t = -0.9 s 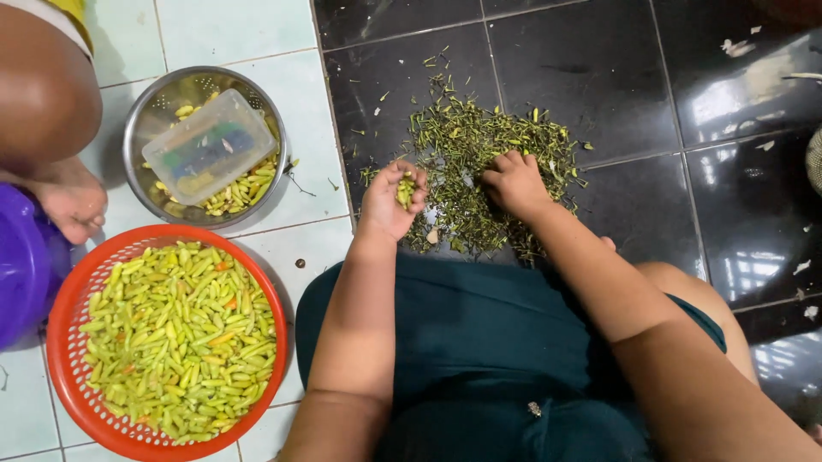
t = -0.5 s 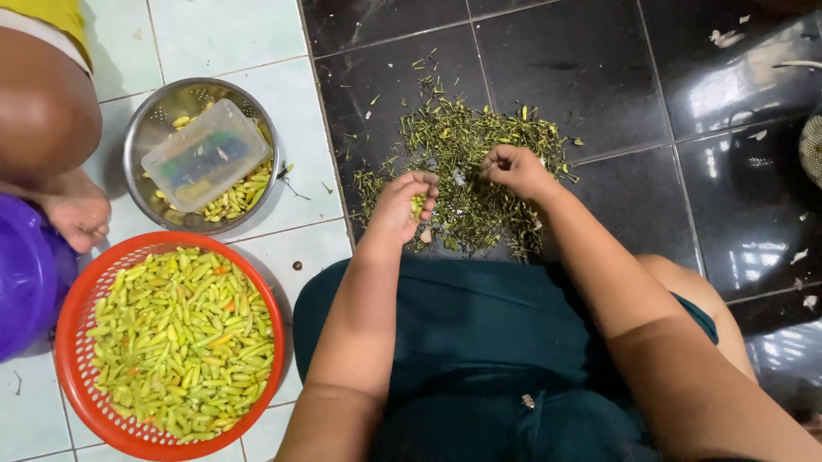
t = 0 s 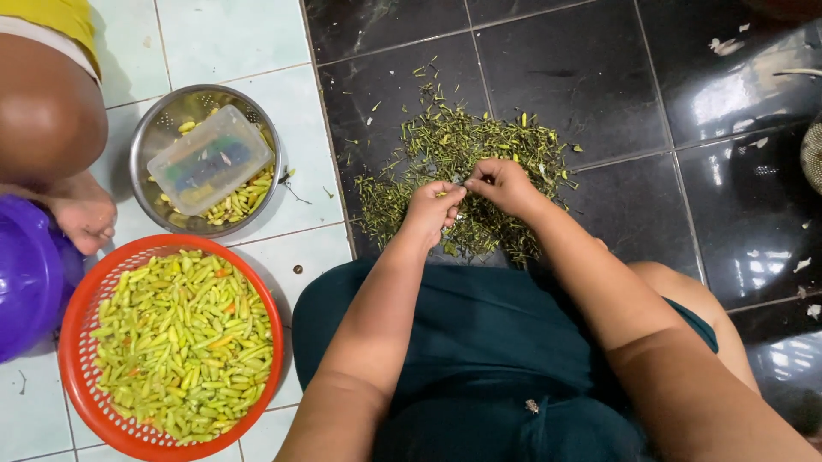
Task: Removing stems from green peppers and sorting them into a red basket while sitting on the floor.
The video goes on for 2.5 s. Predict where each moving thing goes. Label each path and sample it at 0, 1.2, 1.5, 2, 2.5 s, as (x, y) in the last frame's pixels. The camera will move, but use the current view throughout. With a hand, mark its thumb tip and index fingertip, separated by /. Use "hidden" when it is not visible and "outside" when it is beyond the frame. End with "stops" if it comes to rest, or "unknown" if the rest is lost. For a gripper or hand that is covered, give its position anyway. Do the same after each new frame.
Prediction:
handful of green peppers: hidden (439, 208) (437, 197) (435, 191) (399, 187)
left hand: (462, 190)/(461, 192) (450, 183)/(454, 185) (457, 185)/(458, 184) (458, 191)/(454, 191) (396, 160)/(401, 168)
right hand: (468, 187)/(473, 189) (468, 182)/(469, 178) (464, 176)/(463, 175) (459, 180)/(466, 180) (463, 181)/(475, 181)

